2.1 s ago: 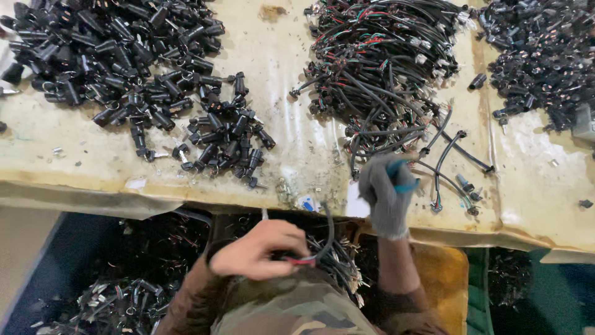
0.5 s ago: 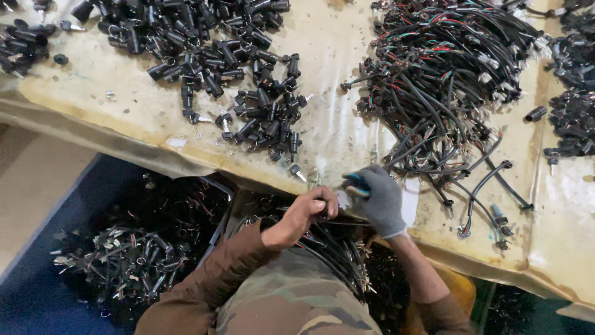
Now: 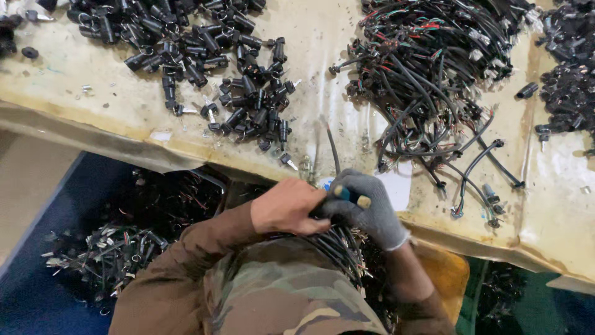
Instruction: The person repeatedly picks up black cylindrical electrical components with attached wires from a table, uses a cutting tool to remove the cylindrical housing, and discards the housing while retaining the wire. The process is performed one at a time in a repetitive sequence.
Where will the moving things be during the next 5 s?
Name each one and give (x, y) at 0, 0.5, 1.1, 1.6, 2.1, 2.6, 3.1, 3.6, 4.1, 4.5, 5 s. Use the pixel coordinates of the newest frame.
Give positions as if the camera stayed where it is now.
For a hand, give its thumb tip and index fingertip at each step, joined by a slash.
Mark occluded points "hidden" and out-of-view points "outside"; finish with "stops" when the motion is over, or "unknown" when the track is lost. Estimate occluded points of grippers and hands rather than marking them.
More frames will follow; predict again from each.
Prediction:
blue and yellow handled pliers: (348, 197) (389, 219) (396, 219) (396, 175) (395, 102) (402, 54) (393, 55) (388, 113) (401, 82) (403, 85) (407, 82)
black lock cylinder: (316, 210) (326, 237) (330, 256) (303, 235) (294, 242) hidden hidden hidden hidden hidden hidden
black sleeved cable with connector: (335, 158) (354, 186) (342, 206) (341, 212) (349, 258) (329, 236) stops
bunch of black cables: (411, 82) (411, 82) (411, 82) (411, 82) (411, 82) (418, 71) (408, 83) (398, 130) (405, 109) (412, 110) (412, 110)
bunch of black lock cylinders: (163, 23) (163, 23) (163, 23) (163, 23) (163, 23) (163, 23) (163, 23) (163, 23) (163, 23) outside (216, 2)
left hand: (324, 226)/(314, 207) (334, 246)/(321, 230) (339, 268)/(326, 255) (309, 247)/(313, 233) (289, 252)/(301, 241) (292, 247)/(303, 234) (292, 247)/(303, 232) (293, 248)/(306, 233) (247, 150)/(240, 120) outside (211, 36)/(202, 20)
right hand: (324, 205)/(330, 195) (426, 225)/(391, 223) (416, 207)/(394, 228) (377, 164)/(385, 171) (373, 111)/(387, 111) (403, 60)/(413, 50) (396, 68)/(407, 54) (384, 114)/(397, 103) (397, 81)/(410, 67) (396, 80)/(408, 68) (400, 78)/(413, 66)

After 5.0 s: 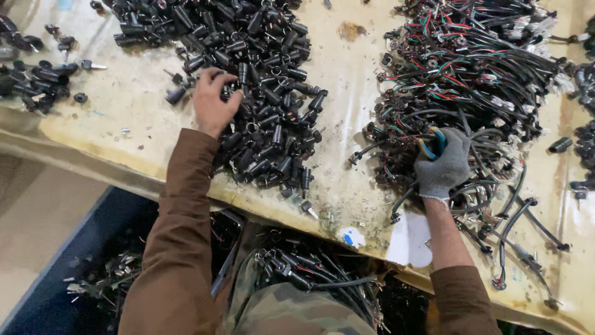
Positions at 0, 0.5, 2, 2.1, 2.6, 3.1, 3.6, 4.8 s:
blue and yellow handled pliers: (432, 144) (432, 149) (341, 180) (349, 177) (580, 240) (368, 244) (376, 239) (399, 304)
bunch of black lock cylinders: (246, 98) (277, 103) (263, 181) stops
black lock cylinder: hidden hidden (350, 217) (350, 217) (350, 217) (332, 203) (344, 311) (330, 290)
black sleeved cable with connector: hidden hidden hidden hidden (500, 185) (435, 283) (433, 282) (347, 315)
left hand: (239, 93)/(232, 78) (321, 50)/(310, 15) (330, 132)/(333, 123) (326, 131)/(324, 121) (346, 158)/(343, 148) (335, 208)/(332, 187) (358, 317)/(353, 289) (334, 295)/(339, 288)
right hand: (425, 139)/(440, 129) (426, 145)/(444, 134) (354, 184)/(344, 166) (356, 190)/(350, 171) outside (362, 248)/(368, 231) (370, 239)/(371, 227) (373, 300)/(381, 292)

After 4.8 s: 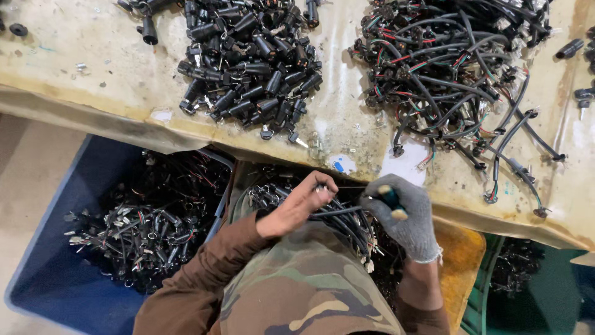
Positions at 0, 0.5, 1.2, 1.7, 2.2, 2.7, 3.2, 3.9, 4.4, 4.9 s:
blue and yellow handled pliers: (390, 200) (366, 183) (429, 216) (474, 213) (478, 96) (355, 132) (350, 143) (407, 197) (420, 210) (362, 191)
black lock cylinder: (322, 193) (327, 193) (344, 236) (339, 221) (300, 204) hidden hidden hidden hidden hidden
black sleeved cable with connector: (339, 211) (349, 210) (358, 216) (363, 222) (337, 209) (345, 211) (345, 211) (345, 211) (345, 211) hidden
black lock cylinder: hidden hidden hidden hidden hidden (300, 59) (329, 144) (313, 175) (331, 190) (325, 194)
black sleeved cable with connector: hidden hidden hidden hidden hidden (398, 98) (406, 98) (407, 135) (401, 149) (356, 147)
left hand: (326, 199)/(331, 195) (336, 211)/(324, 196) (355, 248)/(352, 227) (342, 232)/(343, 221) (297, 226)/(309, 208) (316, 82)/(314, 74) (347, 172)/(339, 136) (303, 186)/(320, 183) (346, 204)/(343, 190) (339, 209)/(327, 192)
right hand: (365, 199)/(373, 192) (332, 192)/(338, 184) (455, 231)/(413, 229) (462, 214)/(444, 208) (437, 68)/(446, 61) (344, 134)/(353, 126) (342, 152)/(346, 137) (362, 201)/(376, 192) (371, 198)/(378, 192) (338, 185)/(342, 180)

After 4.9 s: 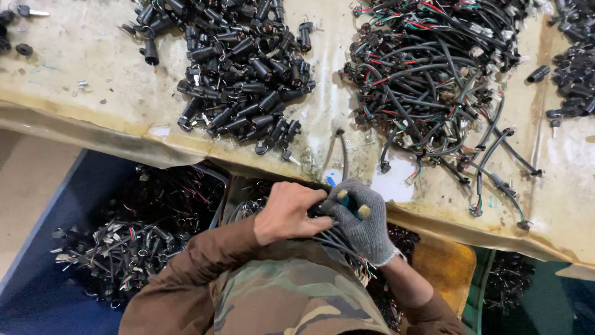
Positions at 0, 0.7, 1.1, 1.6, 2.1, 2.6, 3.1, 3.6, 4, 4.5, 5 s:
blue and yellow handled pliers: (351, 205) (392, 226) (380, 119) (393, 131) (326, 151) (323, 157) (331, 150) (346, 224) (366, 214) (418, 239) (433, 232)
black lock cylinder: (316, 208) (331, 240) (297, 218) hidden hidden hidden hidden hidden hidden hidden hidden
black sleeved cable with connector: (345, 163) (361, 182) (335, 223) (333, 227) (333, 227) (333, 227) (333, 227) hidden hidden hidden hidden
black lock cylinder: hidden hidden (291, 131) (286, 130) (298, 150) (291, 175) (304, 194) (313, 215) (314, 207) (332, 251) (339, 228)
black sleeved cable with connector: hidden hidden hidden (410, 105) (355, 112) (355, 108) (368, 112) (348, 172) (346, 164) (339, 195) (362, 196)
left hand: (330, 223)/(318, 207) (345, 254)/(342, 239) (297, 236)/(306, 225) (303, 146)/(293, 121) (309, 158)/(292, 139) (282, 173)/(295, 174) (314, 205)/(315, 195) (325, 235)/(336, 213) (329, 223)/(326, 204) (342, 268)/(336, 250) (343, 248)/(347, 229)
right hand: (329, 199)/(332, 194) (391, 237)/(372, 233) (369, 120)/(389, 116) (382, 121)/(389, 121) (319, 157)/(326, 147) (333, 159)/(323, 144) (334, 156)/(334, 145) (338, 232)/(328, 216) (327, 212)/(343, 203) (437, 259)/(400, 246) (431, 219)/(411, 223)

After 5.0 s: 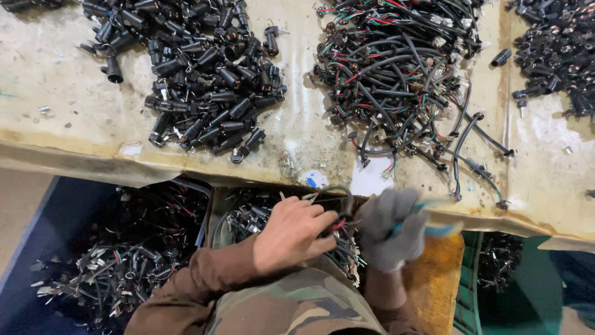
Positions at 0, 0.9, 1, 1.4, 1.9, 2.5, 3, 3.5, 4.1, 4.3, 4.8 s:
blue and yellow handled pliers: (414, 221) (516, 107) (352, 147) (315, 169) (315, 164) (348, 202) (332, 205) (402, 218) (410, 227) (377, 154) (410, 143)
black lock cylinder: (254, 140) (245, 136) (248, 136) (279, 182) (299, 197) (298, 204) (294, 209) (315, 235) (313, 232) (242, 256) hidden
black sleeved cable with connector: hidden (392, 113) (370, 112) (319, 109) (321, 101) (293, 147) (302, 174) (324, 192) (332, 199) (322, 276) hidden
left hand: (330, 247)/(332, 227) (265, 146)/(257, 126) (264, 143)/(257, 125) (301, 188)/(288, 168) (299, 195)/(310, 200) (315, 216)/(316, 201) (309, 226)/(306, 208) (326, 243)/(317, 228) (325, 249)/(327, 237) (269, 272)/(288, 271) (250, 159)/(254, 141)
right hand: (411, 209)/(393, 215) (423, 107)/(419, 91) (355, 151)/(344, 138) (309, 179)/(314, 155) (321, 171)/(311, 148) (322, 201)/(327, 191) (305, 215)/(310, 203) (362, 233)/(358, 225) (385, 229)/(373, 222) (361, 152)/(365, 141) (358, 153)/(350, 146)

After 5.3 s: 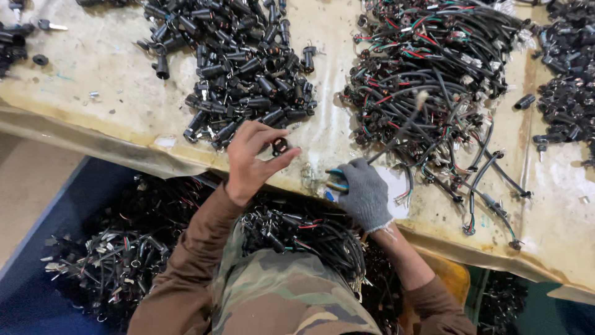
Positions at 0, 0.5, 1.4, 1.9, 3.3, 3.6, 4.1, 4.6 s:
blue and yellow handled pliers: (337, 180) (342, 178) (357, 206) (360, 226) (381, 225) (352, 220) (342, 237) (407, 239)
black lock cylinder: (279, 146) (313, 203) (320, 208) (322, 214) (317, 211) (318, 225) (312, 240) (332, 246)
black sleeved cable with connector: (398, 136) (396, 138) (354, 164) (373, 156) (375, 159) (329, 162) (312, 174) (333, 185)
left hand: (297, 157)/(285, 140) (311, 200)/(322, 202) (329, 223)/(319, 207) (325, 229)/(322, 210) (331, 233)/(330, 216) (325, 238)/(322, 225) (315, 255)/(303, 236) (334, 254)/(325, 243)
right hand: (329, 192)/(339, 174) (338, 187)/(345, 172) (333, 207)/(335, 198) (332, 223)/(339, 207) (342, 217)/(349, 205) (331, 228)/(330, 210) (323, 239)/(326, 223) (391, 247)/(387, 234)

